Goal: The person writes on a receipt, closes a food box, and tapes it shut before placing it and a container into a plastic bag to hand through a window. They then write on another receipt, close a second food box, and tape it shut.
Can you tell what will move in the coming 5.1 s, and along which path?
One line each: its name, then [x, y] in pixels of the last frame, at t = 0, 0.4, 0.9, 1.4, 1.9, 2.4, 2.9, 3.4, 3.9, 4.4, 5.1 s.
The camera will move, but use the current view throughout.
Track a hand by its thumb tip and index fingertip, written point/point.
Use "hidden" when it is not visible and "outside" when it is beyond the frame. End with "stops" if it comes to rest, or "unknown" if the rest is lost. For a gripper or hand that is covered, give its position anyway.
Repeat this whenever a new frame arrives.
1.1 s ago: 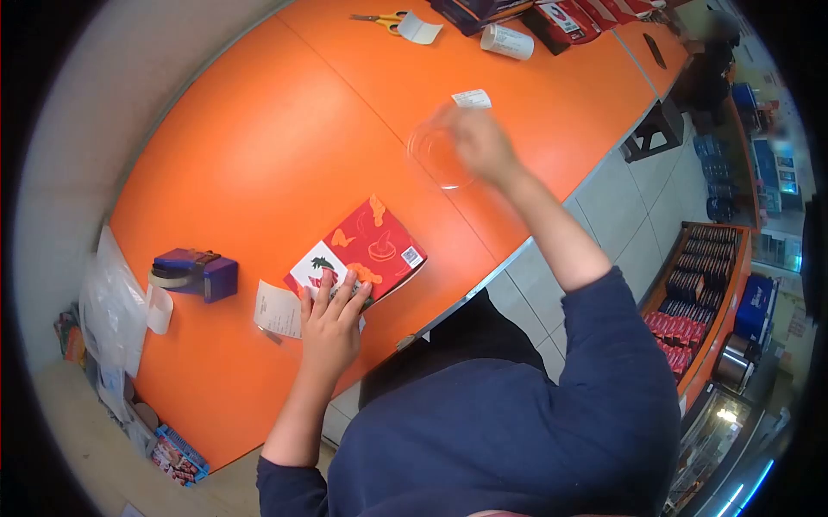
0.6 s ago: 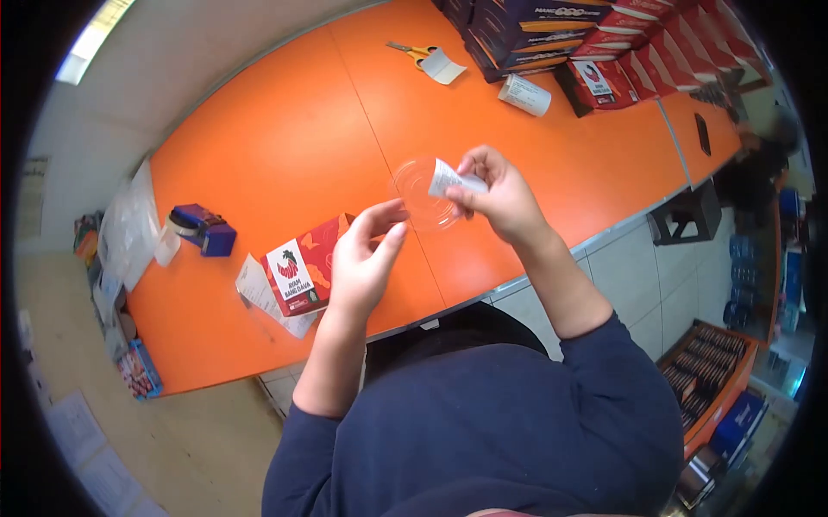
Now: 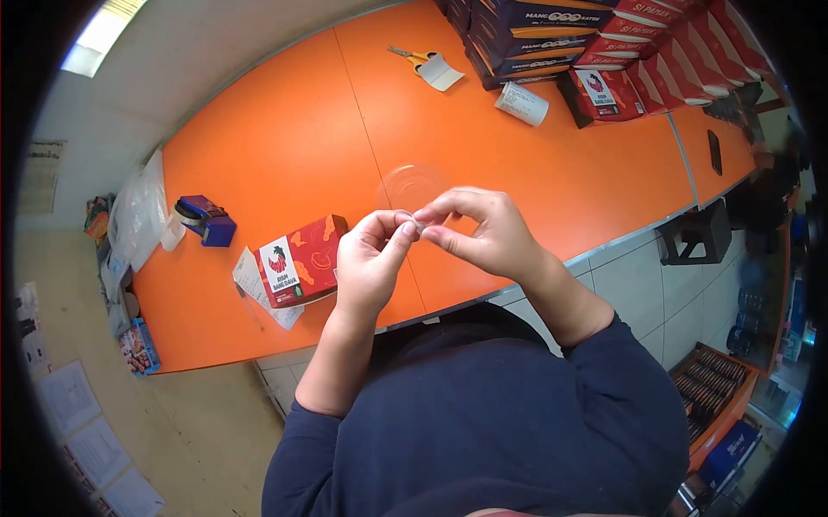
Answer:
small white sticker label: [417, 222] [424, 217] [413, 183] [376, 205] [307, 316] [314, 282] stops
translucent sticker backing paper: hidden hidden [460, 165] [399, 155] stops
strip of two printed labels: [440, 72] [440, 72] [440, 72] [440, 72] [440, 72] [440, 72] [405, 120] [426, 205] [374, 163] [381, 147] [465, 140]
left hand: [409, 223]/[411, 223] [419, 217]/[415, 218] [382, 194]/[380, 199] [364, 202]/[374, 198] [299, 301]/[286, 264] [314, 294]/[285, 262] [316, 266]/[294, 235] [409, 233]/[408, 218] [322, 150]/[334, 110] [334, 169]/[337, 113] [263, 251]/[254, 209]
right hand: [429, 229]/[427, 209] [432, 218]/[428, 210] [484, 157]/[480, 157] [409, 208]/[403, 186] [318, 310]/[308, 292] [314, 224]/[312, 191] [408, 107]/[408, 106] [414, 158]/[390, 146] [415, 194]/[399, 164] [417, 184]/[405, 155] [477, 153]/[485, 135]

